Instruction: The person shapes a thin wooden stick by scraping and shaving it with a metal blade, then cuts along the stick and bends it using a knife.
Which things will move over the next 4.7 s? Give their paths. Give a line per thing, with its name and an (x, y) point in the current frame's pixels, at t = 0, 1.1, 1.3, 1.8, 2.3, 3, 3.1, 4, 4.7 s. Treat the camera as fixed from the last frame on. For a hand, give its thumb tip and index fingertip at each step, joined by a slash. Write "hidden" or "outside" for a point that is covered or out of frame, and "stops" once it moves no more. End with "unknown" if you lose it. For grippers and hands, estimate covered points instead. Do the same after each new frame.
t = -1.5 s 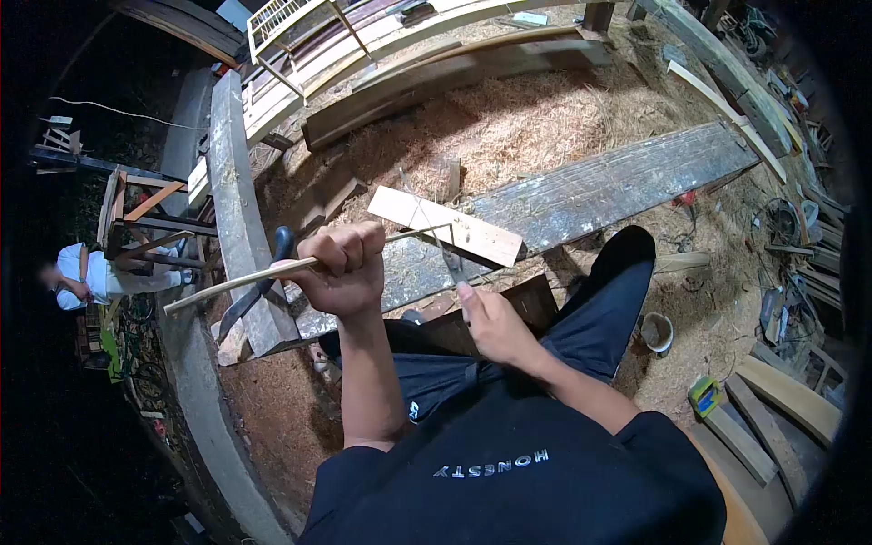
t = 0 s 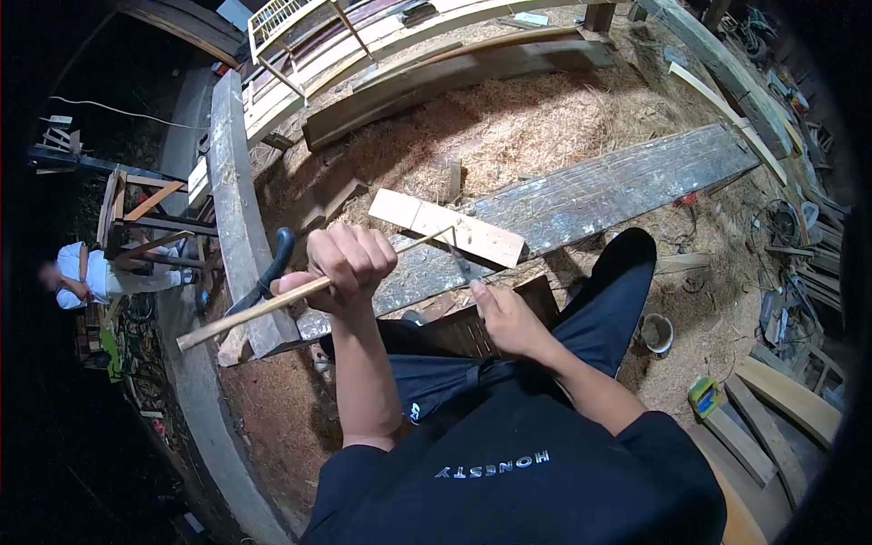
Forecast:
thin wooden stick: (327, 281) (331, 284) (329, 283) (328, 281) (328, 248) (339, 294) (338, 297) (345, 294) (395, 283)
broad flat metal knife: (462, 264) (466, 264) (468, 263) (469, 263) (484, 259) (558, 183) (561, 185) (590, 202) (597, 197)
left hand: (269, 290)/(346, 297) (276, 294)/(349, 298) (275, 288)/(349, 294) (274, 286)/(347, 289) (239, 261)/(287, 266) (251, 314)/(284, 312) (247, 319)/(280, 314) (274, 305)/(264, 281) (295, 315)/(264, 322)
right hand: (478, 282)/(489, 314) (477, 282)/(490, 310) (481, 280)/(494, 314) (479, 280)/(495, 309) (486, 277)/(496, 302) (504, 251)/(499, 252) (506, 253)/(501, 252) (529, 257)/(521, 251) (538, 230)/(539, 224)

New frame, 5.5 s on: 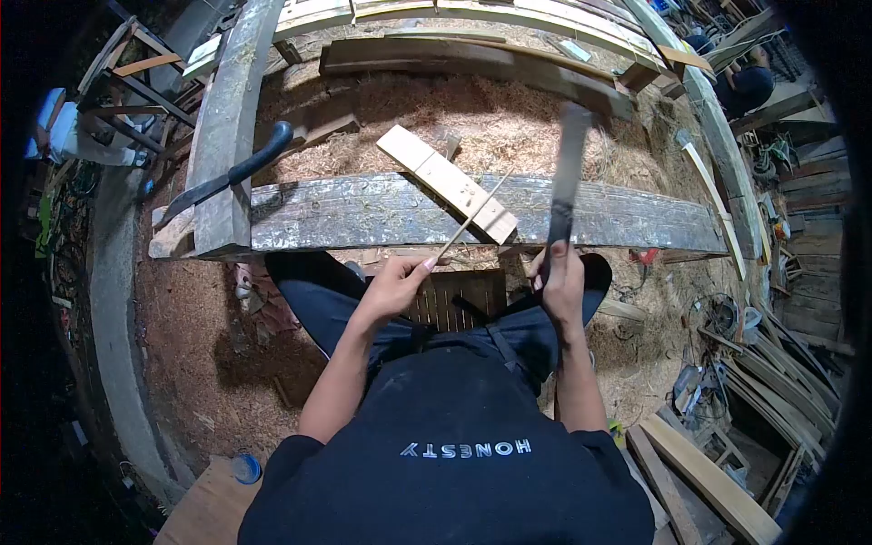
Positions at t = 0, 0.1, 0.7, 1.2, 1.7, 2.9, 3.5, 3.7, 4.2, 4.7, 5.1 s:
thin wooden stick: (439, 256) (442, 257) (457, 266) (459, 257) stops
broad flat metal knife: (563, 204) (533, 228) (494, 224) (491, 232) (484, 232) (492, 227) (501, 219) (506, 217) (506, 214) (511, 206) (497, 222)
left hand: (433, 263)/(434, 274) (439, 263)/(440, 280) (462, 267)/(467, 254) (460, 255)/(465, 252) (463, 258)/(468, 256) (464, 258)/(472, 252) stops
right hand: (555, 241)/(542, 225) (535, 260)/(536, 234) (517, 263)/(510, 231) (507, 255)/(502, 232) (496, 252)/(497, 231) (504, 235)/(507, 218) (508, 232)/(510, 215) (512, 230)/(513, 212) (508, 230)/(507, 210) (517, 221)/(519, 204) (505, 235)/(504, 215)

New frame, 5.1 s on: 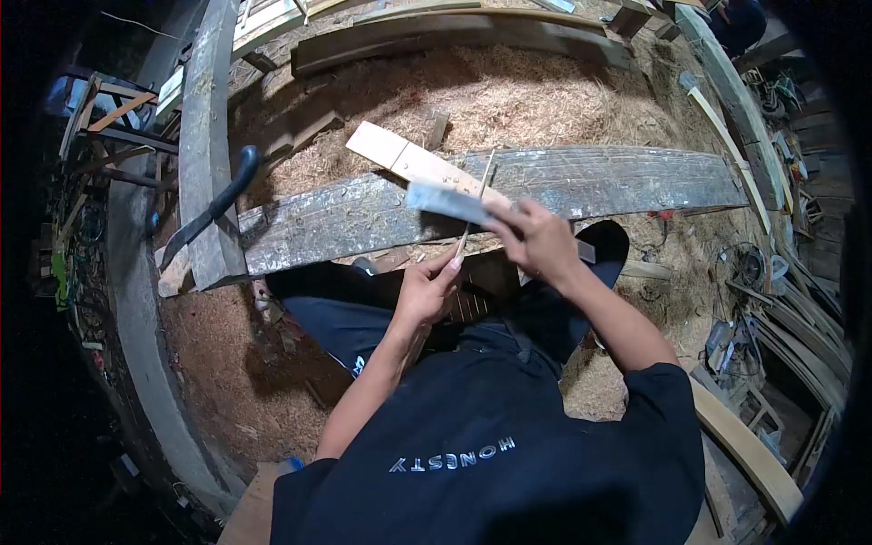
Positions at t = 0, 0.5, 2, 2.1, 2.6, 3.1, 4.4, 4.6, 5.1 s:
broad flat metal knife: (484, 213) (539, 143) (476, 243) (473, 244) (476, 254) (480, 236) (492, 207) (486, 209) (489, 221)
right hand: (494, 226)/(491, 203) (550, 158)/(553, 145) (498, 270)/(489, 240) (497, 274)/(483, 245) (494, 279)/(480, 253) (499, 264)/(491, 236) (511, 225)/(503, 195) (498, 235)/(492, 207) (507, 245)/(498, 218)

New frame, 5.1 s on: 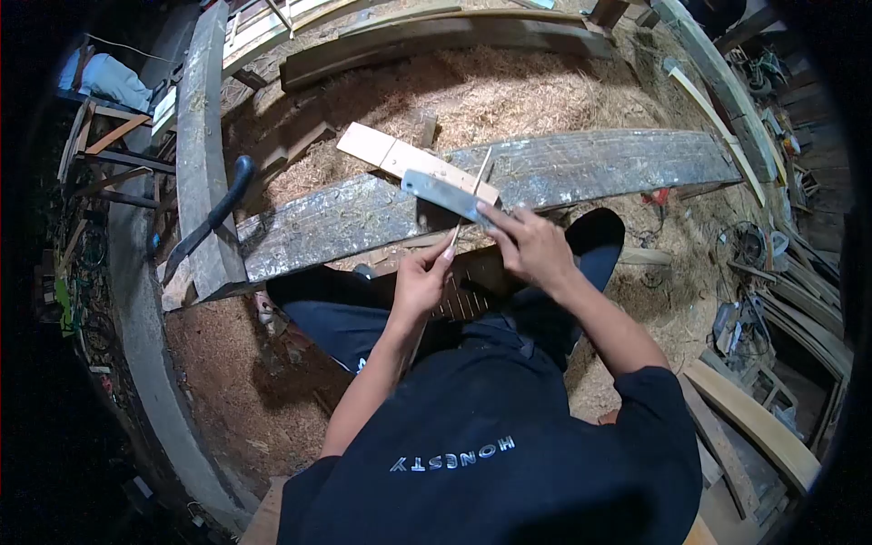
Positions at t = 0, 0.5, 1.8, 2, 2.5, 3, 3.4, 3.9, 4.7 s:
thin wooden stick: (451, 247) (451, 247) (451, 252) (444, 254) (395, 240) (342, 245) (300, 238) (341, 172) (404, 133)
broad flat metal knife: (477, 208) (487, 205) (536, 148) (537, 160) (555, 182) (512, 202) (511, 219) (504, 222) (456, 218)
left hand: (453, 249)/(456, 234) (453, 250)/(455, 236) (446, 258)/(458, 243) (439, 262)/(451, 247) (333, 281)/(329, 279) (194, 301)/(193, 275) (91, 303)/(128, 255) (113, 173)/(224, 132) (207, 63)/(337, 2)
right hand: (497, 231)/(486, 205) (502, 229)/(493, 201) (517, 157)/(514, 170) (509, 159)/(503, 170) (538, 168)/(522, 169) (499, 182)/(482, 175) (510, 209)/(487, 212) (504, 230)/(489, 221) (471, 247)/(454, 259)

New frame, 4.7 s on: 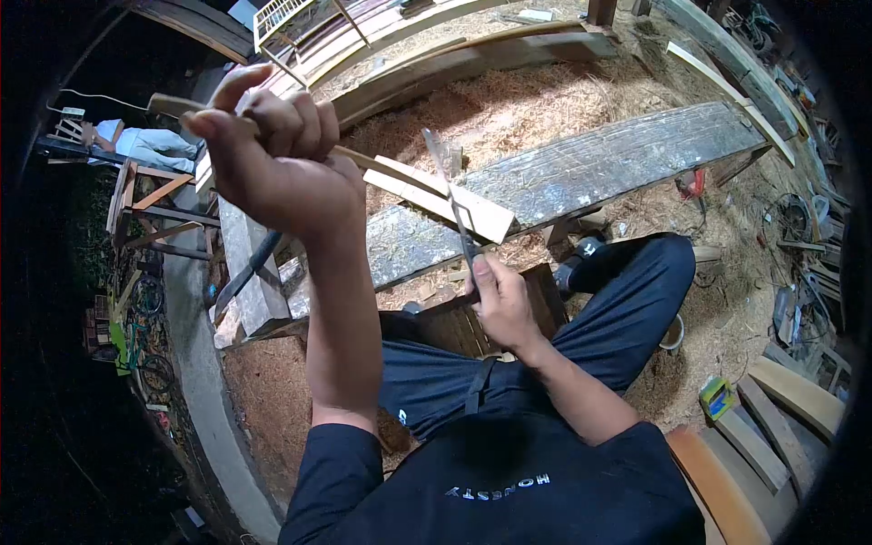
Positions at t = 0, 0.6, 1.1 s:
thin wooden stick: (341, 151) (340, 169) (337, 183)
left hand: (186, 130)/(264, 68) (187, 162)/(228, 113) (182, 185)/(203, 137)
right hand: (480, 260)/(470, 277) (479, 250)/(470, 282) (466, 246)/(462, 281)

